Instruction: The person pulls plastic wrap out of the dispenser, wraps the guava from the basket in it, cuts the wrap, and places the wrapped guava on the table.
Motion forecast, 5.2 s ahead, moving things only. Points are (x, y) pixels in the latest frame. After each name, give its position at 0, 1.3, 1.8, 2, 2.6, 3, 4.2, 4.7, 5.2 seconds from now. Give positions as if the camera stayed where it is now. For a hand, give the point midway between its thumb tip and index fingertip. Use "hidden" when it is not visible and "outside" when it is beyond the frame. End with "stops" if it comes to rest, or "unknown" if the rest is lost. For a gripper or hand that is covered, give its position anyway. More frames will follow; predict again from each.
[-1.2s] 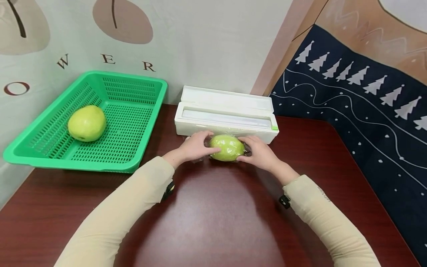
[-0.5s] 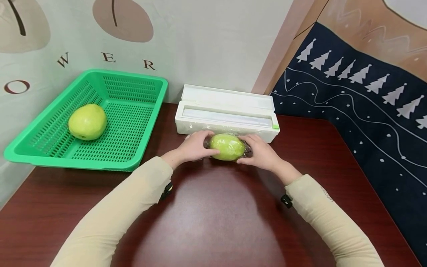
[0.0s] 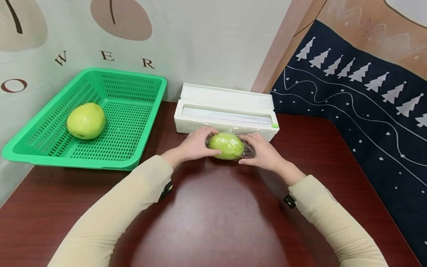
small green cutter slider: (275, 125) (275, 125) (275, 125) (277, 126) (277, 127) (274, 126) (247, 124) (232, 123) (212, 121)
left hand: (214, 142) (245, 120) (265, 121) (268, 124) (270, 127) (266, 126) (240, 124) (225, 122) (204, 119)
right hand: (233, 149) (266, 123) stops

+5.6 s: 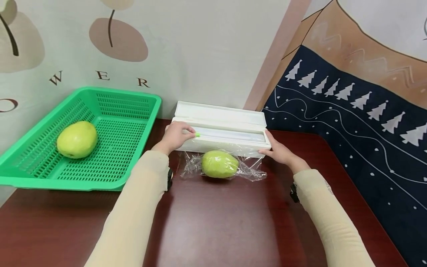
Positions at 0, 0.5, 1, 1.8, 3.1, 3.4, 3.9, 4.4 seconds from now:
small green cutter slider: (197, 135) (190, 134) (184, 133) (181, 133) (179, 133) (178, 133) (174, 132) (174, 132)
left hand: (188, 134) (181, 134) (175, 133) (172, 132) (170, 133) (170, 132) (166, 131) (177, 136)

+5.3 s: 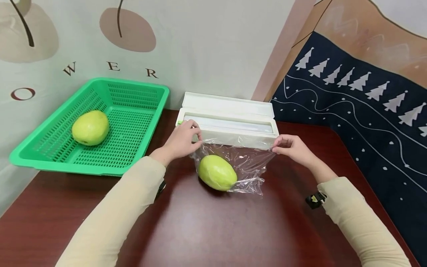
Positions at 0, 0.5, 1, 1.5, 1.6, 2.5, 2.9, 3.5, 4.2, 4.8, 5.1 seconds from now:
green guava: (218, 173) (222, 168) (221, 170) (224, 167) (223, 167) (223, 164) (223, 163) (223, 162) (225, 159) stops
clear plastic wrap sheet: (232, 165) (232, 164) (231, 166) (228, 165) (228, 164) (225, 163) (225, 161) stops
left hand: (194, 142) (193, 141) (196, 145) (200, 150) (200, 150) (212, 151) (214, 149) (214, 148) (215, 145) (215, 154) (218, 153)
right hand: (268, 149) (266, 142) (252, 150) (243, 168) (243, 167) (229, 157) (228, 155) (226, 153) (229, 148) (225, 150) (224, 159)

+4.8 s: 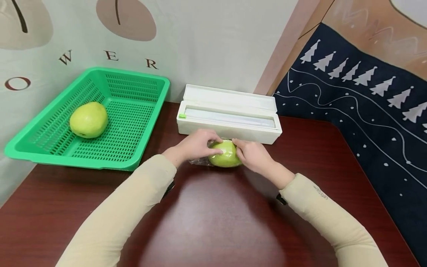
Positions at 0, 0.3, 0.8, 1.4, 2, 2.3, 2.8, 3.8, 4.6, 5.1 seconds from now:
left hand: (217, 149) (220, 148) (221, 151) (217, 143) (218, 140) (221, 145) (210, 152) (207, 155) (201, 152) (214, 154)

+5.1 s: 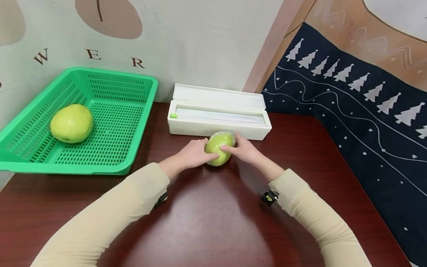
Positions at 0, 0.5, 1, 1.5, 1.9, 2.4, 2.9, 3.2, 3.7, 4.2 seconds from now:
green guava: (220, 148) (218, 150) (221, 154) (220, 155) (221, 155) (229, 155) (253, 135) (278, 124) (293, 132) (287, 136)
clear plastic wrap sheet: (220, 148) (218, 150) (221, 154) (220, 155) (221, 155) (229, 155) (253, 135) (278, 124) (293, 132) (287, 136)
left hand: (208, 152) (206, 146) (210, 150) (208, 149) (206, 147) (213, 150) (237, 129) (261, 122) (276, 132) (274, 139)
right hand: (218, 141) (220, 142) (219, 147) (221, 150) (223, 151) (227, 154) (253, 133) (281, 125) (296, 132) (294, 133)

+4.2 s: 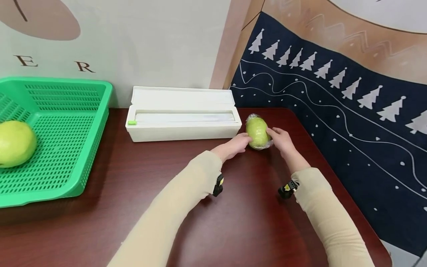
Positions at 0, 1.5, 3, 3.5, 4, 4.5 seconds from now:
green guava: (258, 132) (245, 136) stops
clear plastic wrap sheet: (258, 132) (245, 136) stops
clear plastic wrap sheet: hidden (185, 118) (185, 114) (185, 109) (185, 105) hidden
left hand: (245, 136) (133, 121) (130, 107) (129, 97) (124, 89) unknown
right hand: (265, 127) (225, 119) (225, 112) (226, 106) (231, 99) unknown

